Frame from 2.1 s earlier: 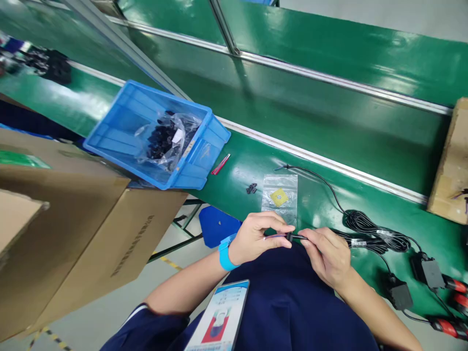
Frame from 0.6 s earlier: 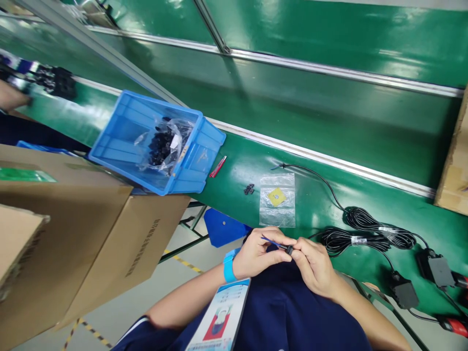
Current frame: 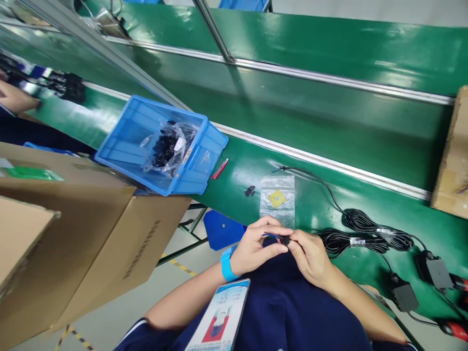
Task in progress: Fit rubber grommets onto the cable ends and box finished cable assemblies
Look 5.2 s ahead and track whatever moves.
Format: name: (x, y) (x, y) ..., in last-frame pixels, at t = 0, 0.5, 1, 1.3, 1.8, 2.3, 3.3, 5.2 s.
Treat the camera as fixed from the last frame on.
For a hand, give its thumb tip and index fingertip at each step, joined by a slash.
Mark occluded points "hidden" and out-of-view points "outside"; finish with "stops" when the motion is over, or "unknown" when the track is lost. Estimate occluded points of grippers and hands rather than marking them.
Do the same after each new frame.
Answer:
coiled black cable assembly with red connectors: (352, 243) (367, 257) (391, 264) (409, 292) (411, 280) (421, 262) (436, 256) hidden
coiled black cable assembly with red connectors: (377, 229) (377, 229) (377, 229) (377, 229) (377, 229) (384, 227) (435, 240) hidden
left hand: (287, 248)/(292, 231) (278, 172)/(276, 167) (307, 174)/(299, 166) (365, 275)/(389, 237) (369, 255)/(375, 247) (367, 252)/(388, 221) (400, 239)/(427, 237) unknown
right hand: (287, 243)/(283, 245) (342, 249)/(338, 235) (373, 258)/(403, 258) (386, 314)/(409, 322) (366, 304)/(371, 300) (443, 316)/(463, 305) (405, 260)/(436, 235) unknown

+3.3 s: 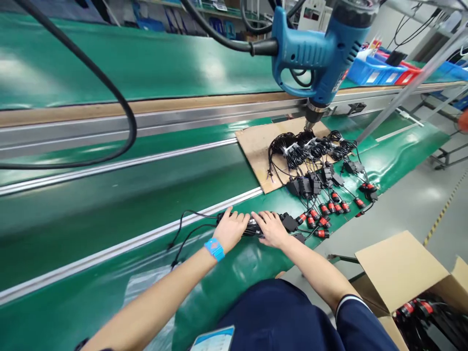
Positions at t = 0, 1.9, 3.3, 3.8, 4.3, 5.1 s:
coiled black cable assembly with red connectors: (250, 228) (367, 149) (352, 136) (348, 136) (347, 138) hidden
coiled black cable assembly with red connectors: (247, 219) (393, 129) (352, 134) (349, 134) (349, 136) hidden
left hand: (239, 234)/(250, 219) (418, 128)/(407, 125) (336, 146)/(332, 148) (340, 150)/(333, 149) (336, 208)/(333, 206) outside
right hand: (259, 240)/(252, 214) (403, 207)/(380, 213) (366, 173)/(363, 175) (361, 178)/(361, 176) (379, 182)/(377, 182) (234, 335)/(230, 334)

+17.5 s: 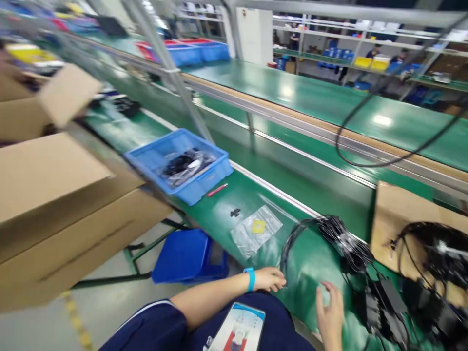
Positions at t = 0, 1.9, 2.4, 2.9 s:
bunch of black cable assemblies: hidden (6, 142) (10, 138) outside
right hand: (321, 292)/(324, 286) (13, 142)/outside (25, 153)/(15, 138) outside

